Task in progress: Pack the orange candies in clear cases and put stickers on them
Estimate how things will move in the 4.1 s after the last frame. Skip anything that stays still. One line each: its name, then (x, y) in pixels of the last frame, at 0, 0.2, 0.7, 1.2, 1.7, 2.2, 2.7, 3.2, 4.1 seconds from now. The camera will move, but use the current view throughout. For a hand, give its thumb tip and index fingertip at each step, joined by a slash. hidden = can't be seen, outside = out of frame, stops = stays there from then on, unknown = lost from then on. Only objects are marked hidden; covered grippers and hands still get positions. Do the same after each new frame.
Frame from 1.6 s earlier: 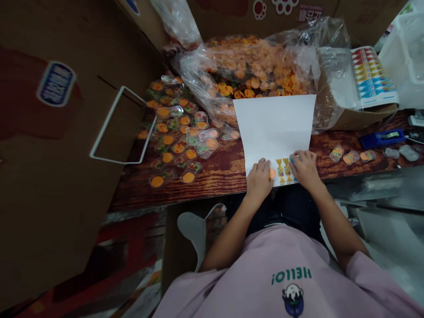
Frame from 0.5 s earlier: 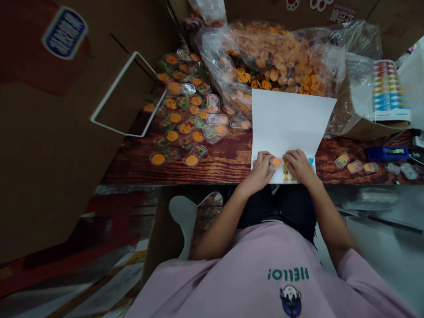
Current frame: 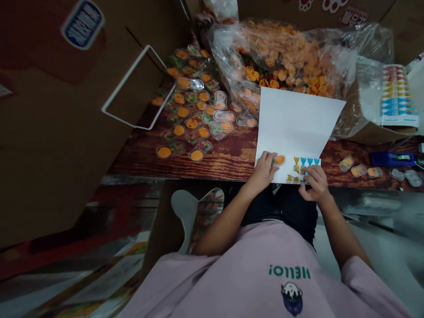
clear case with orange candy: (278, 160) (278, 160) (278, 157) (290, 167) (293, 171) (298, 180) (291, 197) (299, 194) (298, 191)
yellow candy-shaped sticker: (293, 178) (304, 186) (295, 169) (287, 173) (289, 173) (292, 180) (288, 193) (297, 191) (302, 193)
left hand: (276, 166)/(279, 155) (275, 164)/(279, 156) (277, 162)/(273, 154) (289, 175)/(289, 165) (293, 179)/(292, 174) (296, 183)/(292, 182) (300, 201)/(292, 183) (298, 197)/(293, 194) (302, 195)/(298, 189)
right hand: (300, 182)/(300, 182) (314, 193)/(320, 194) (303, 179)/(309, 183) (294, 178)/(302, 180) (296, 179)/(303, 181) (303, 184)/(305, 186) (293, 197)/(299, 171) (294, 199)/(297, 181) (304, 195)/(303, 193)

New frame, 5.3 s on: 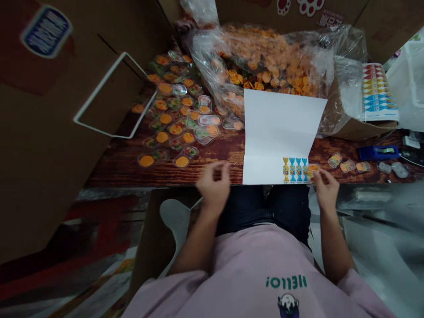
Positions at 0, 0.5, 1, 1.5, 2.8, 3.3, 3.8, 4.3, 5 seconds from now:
clear case with orange candy: (313, 171) (333, 166) stops
clear case with orange candy: (185, 158) (197, 160) (265, 163) (265, 162) (278, 172) (280, 175) (284, 185) (281, 181) (274, 175)
yellow candy-shaped sticker: (312, 171) (322, 168) (331, 165) stops
yellow candy-shaped sticker: (286, 170) (286, 170) (286, 170) (284, 170) (281, 179) (280, 182) (288, 191) (288, 189) (277, 181)
left hand: (228, 166)/(224, 165) (211, 159)/(197, 151) (272, 165)/(265, 154) (272, 165)/(262, 154) (282, 180)/(275, 163) (280, 178)/(277, 177) (285, 185)/(280, 175) (282, 188)/(284, 181) (266, 176)/(271, 165)
right hand: (315, 171)/(315, 170) (310, 162)/(310, 156) (289, 162)/(282, 158) (290, 171)/(288, 169) (288, 172)/(297, 171) (288, 176)/(295, 175) (285, 187)/(295, 173) (287, 182)/(302, 169) (279, 187)/(273, 175)

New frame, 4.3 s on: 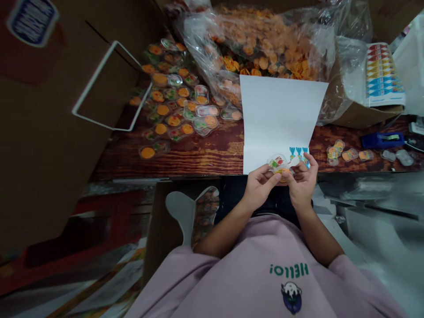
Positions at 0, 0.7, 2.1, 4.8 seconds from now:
yellow candy-shaped sticker: (284, 170) (276, 163) (277, 168) hidden
left hand: (280, 174)/(283, 169) (264, 163)/(270, 153) (272, 166)/(273, 152) (271, 176)/(270, 168)
right hand: (286, 170)/(302, 156) (278, 175)/(271, 162) (284, 168)/(281, 169) unknown

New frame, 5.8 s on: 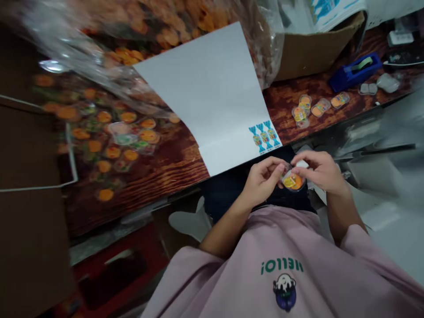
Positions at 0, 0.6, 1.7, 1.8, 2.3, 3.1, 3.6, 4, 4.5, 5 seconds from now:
clear case with orange candy: (293, 180) (250, 165) (247, 162) (245, 164) (233, 158) (233, 158) (236, 166) (230, 168) (232, 172) (237, 166)
yellow candy-shaped sticker: (291, 181) (251, 163) (251, 161) (249, 164) (238, 162) (235, 158) (236, 166) (232, 168) (236, 172) (238, 164)
left hand: (287, 165)/(287, 168) (245, 169)/(242, 169) (244, 162)/(244, 165) (241, 160)/(242, 164) (221, 158)/(229, 164) (216, 158)/(227, 163) (231, 174)/(230, 170) (228, 175)/(233, 174) (227, 170)/(233, 164) (233, 170)/(236, 162)
right hand: (290, 172)/(292, 168) (259, 174)/(243, 168) (261, 169)/(253, 168) (261, 174)/(253, 172) (254, 191)/(255, 191) (242, 168)/(247, 174) (239, 170)/(246, 182) (244, 166)/(234, 177) (243, 165)/(248, 158) (247, 176)/(235, 169)

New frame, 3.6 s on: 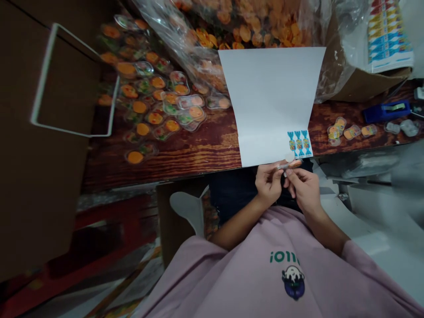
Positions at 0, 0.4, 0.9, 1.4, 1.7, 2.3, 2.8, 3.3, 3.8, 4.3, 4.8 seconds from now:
clear case with orange candy: (288, 165) (288, 166) (280, 169) (286, 164) (286, 168) (282, 169) (281, 169) (351, 131) (355, 111) stops
clear case with orange candy: (191, 116) (191, 116) (191, 116) (191, 116) (191, 116) (191, 116) (191, 116) (191, 116) (197, 116) (252, 143) (271, 143)
yellow candy-shaped sticker: (289, 165) (289, 166) (283, 170) (288, 163) (286, 167) (282, 171) (281, 168) (350, 132) (355, 111) stops
left hand: (281, 171)/(277, 167) (280, 172)/(275, 171) (278, 167)/(275, 162) (282, 168)/(279, 161) (284, 168)/(282, 163) (282, 167)/(281, 162) (273, 161)/(277, 162) (244, 158)/(243, 151) (213, 125)/(204, 113) (258, 147)/(258, 137) (277, 148)/(271, 134)
right hand: (287, 169)/(285, 181) (298, 167)/(282, 174) (287, 165)/(289, 160) (286, 176)/(280, 167) (289, 159)/(288, 155) (285, 171)/(280, 170) (285, 175)/(284, 165) (356, 131)/(354, 126) (290, 141)/(287, 132) (295, 136)/(284, 133) (292, 135)/(285, 131)

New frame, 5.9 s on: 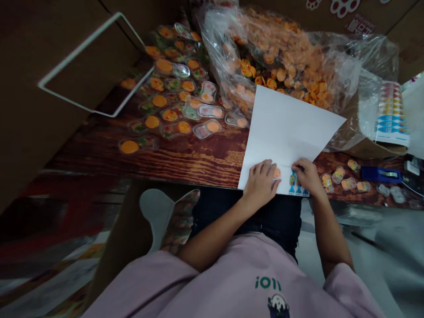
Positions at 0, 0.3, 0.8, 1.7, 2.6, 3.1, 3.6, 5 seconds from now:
clear case with orange candy: (275, 172) (275, 172) (275, 173) (272, 172) (279, 198) (276, 201) (280, 205) (275, 216)
blue candy-shaped sticker: (292, 180) (292, 180) (296, 192) (293, 187) (281, 204) (281, 205) (290, 200) (275, 219)
left hand: (278, 180)/(276, 165) (279, 179)/(276, 164) (279, 179)/(276, 164) (270, 177)/(274, 162) (278, 192)/(282, 179) (281, 202)/(285, 185) (282, 204)/(281, 201) (276, 219)/(273, 194)
right hand: (293, 166)/(290, 170) (295, 171)/(287, 167) (300, 195)/(298, 191) (302, 183)/(299, 184) (289, 195)/(283, 169) (286, 198)/(283, 174) (288, 199)/(291, 204) (289, 213)/(283, 223)

